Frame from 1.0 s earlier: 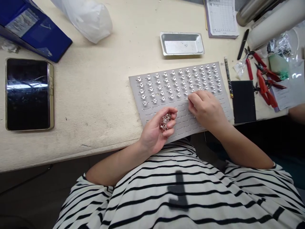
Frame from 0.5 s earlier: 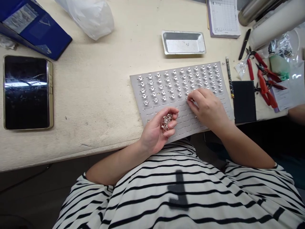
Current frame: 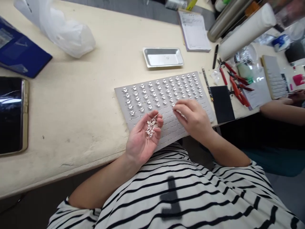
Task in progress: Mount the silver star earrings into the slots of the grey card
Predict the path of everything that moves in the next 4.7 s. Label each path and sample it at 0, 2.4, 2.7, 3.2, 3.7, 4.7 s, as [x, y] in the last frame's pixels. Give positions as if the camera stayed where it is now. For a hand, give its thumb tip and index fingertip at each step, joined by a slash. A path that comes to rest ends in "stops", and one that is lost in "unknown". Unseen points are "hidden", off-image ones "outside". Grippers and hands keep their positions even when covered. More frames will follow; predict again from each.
handful of silver star earrings: [151, 127] [23, 89] [27, 94] [22, 99] [90, 119] [88, 120]
piece of white tape: hidden outside [13, 42] [56, 38] [203, 73] [200, 79]
left hand: [148, 115]/[157, 113] outside outside [13, 84]/outside [89, 107]/[87, 103] [89, 110]/[85, 105]

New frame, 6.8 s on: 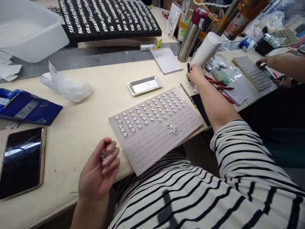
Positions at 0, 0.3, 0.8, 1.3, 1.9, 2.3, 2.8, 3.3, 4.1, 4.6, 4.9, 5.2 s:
black pen with gold tip: [189, 71] [176, 94] [181, 138] [197, 102] [195, 95] [188, 93] [189, 91] stops
black pen cap: [188, 66] [160, 82] [162, 149] [137, 145] [126, 147] [122, 150] stops
left hand: [105, 142]/[107, 142] [123, 140]/[127, 126] [164, 149]/[162, 157] [139, 145]/[141, 155] [126, 148]/[129, 156] [122, 150]/[128, 156] [120, 150]/[126, 155] [120, 151]/[126, 154] [117, 152]/[126, 155] stops
right hand: [189, 70]/[190, 71] [180, 92]/[177, 90] [166, 146]/[161, 144] [193, 94]/[192, 94] [187, 87]/[181, 87] [175, 86]/[178, 91] [177, 87]/[181, 93] [176, 87]/[180, 93] [178, 86]/[182, 92] stops

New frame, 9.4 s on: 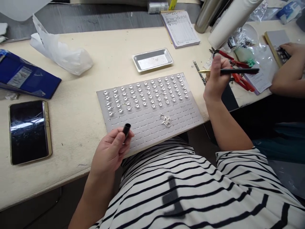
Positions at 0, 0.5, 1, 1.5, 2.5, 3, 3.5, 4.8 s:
grey slotted card: [151, 113] [151, 113] [151, 113] [151, 113] [151, 113] [151, 113] [155, 109] [148, 108]
handful of silver star earrings: hidden [145, 137] hidden hidden [141, 133] [129, 142] hidden [119, 153]
black pen with gold tip: [231, 71] [213, 123] [190, 134] [208, 118] [190, 62] stops
black pen cap: [126, 130] [161, 130] [165, 143] [173, 111] [186, 54] stops
silver star earring: hidden hidden hidden hidden [145, 124] [133, 134] [140, 118] [130, 122]
left hand: [125, 132]/[132, 137] [162, 133]/[160, 135] [173, 142]/[174, 145] [161, 125]/[170, 124] [138, 119]/[147, 113] [130, 129]/[137, 125] [121, 146]/[123, 131] [126, 145]/[139, 139]
right hand: [223, 53]/[217, 71] [199, 116]/[189, 122] [173, 133]/[161, 130] [187, 110]/[175, 112] [154, 123]/[143, 123] [144, 134]/[138, 135] [149, 121]/[143, 116] [137, 123]/[135, 124]

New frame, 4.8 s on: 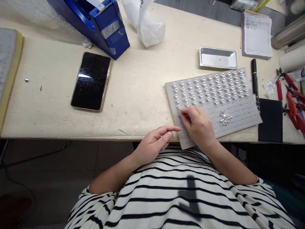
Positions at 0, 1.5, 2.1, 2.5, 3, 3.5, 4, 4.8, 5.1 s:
handful of silver star earrings: [162, 135] [172, 134] [171, 135] [172, 134] [171, 134] [171, 134] [171, 135] [182, 137] [180, 133]
silver star earring: hidden hidden hidden hidden hidden hidden hidden [194, 131] [200, 135]
left hand: [174, 132]/[182, 131] [169, 118]/[184, 115] [169, 118]/[184, 116] [169, 118]/[185, 117] [168, 117]/[186, 117] [169, 117]/[185, 117] [168, 117]/[185, 119] [184, 121]/[197, 120] [195, 132]/[197, 127]
right hand: [182, 114]/[181, 115] [194, 113]/[191, 113] [191, 114]/[193, 110] [192, 112]/[191, 110] [190, 114]/[191, 114] [193, 113]/[187, 112] [190, 114]/[189, 110] [197, 132]/[190, 128] [199, 133]/[202, 130]

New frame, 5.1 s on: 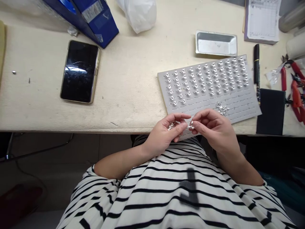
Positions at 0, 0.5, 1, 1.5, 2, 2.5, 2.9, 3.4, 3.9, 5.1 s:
handful of silver star earrings: [172, 125] [174, 125] [172, 124] [174, 125] [176, 125] [185, 128] [186, 129] [180, 124] [179, 122] [177, 122]
silver star earring: [191, 126] [192, 127] [191, 123] [192, 99] stops
silver star earring: hidden hidden hidden hidden hidden [188, 119] [196, 116] [201, 119] [200, 118] [197, 97]
left hand: [187, 124]/[190, 119] [192, 123]/[188, 126] [190, 119]/[186, 124] [185, 117]/[185, 119] [170, 107]/[187, 107] [183, 104]/[200, 105] [194, 113]/[201, 109] [202, 120]/[198, 120] [198, 118]/[198, 113] [196, 118]/[192, 118]
right hand: [190, 124]/[194, 122] [191, 123]/[190, 123] [187, 129]/[192, 123] [194, 103]/[191, 100] [196, 104]/[196, 96] [196, 123]/[192, 117] [201, 118]/[200, 116] [204, 123]/[208, 111] [204, 120]/[203, 118] [197, 97]/[201, 99]

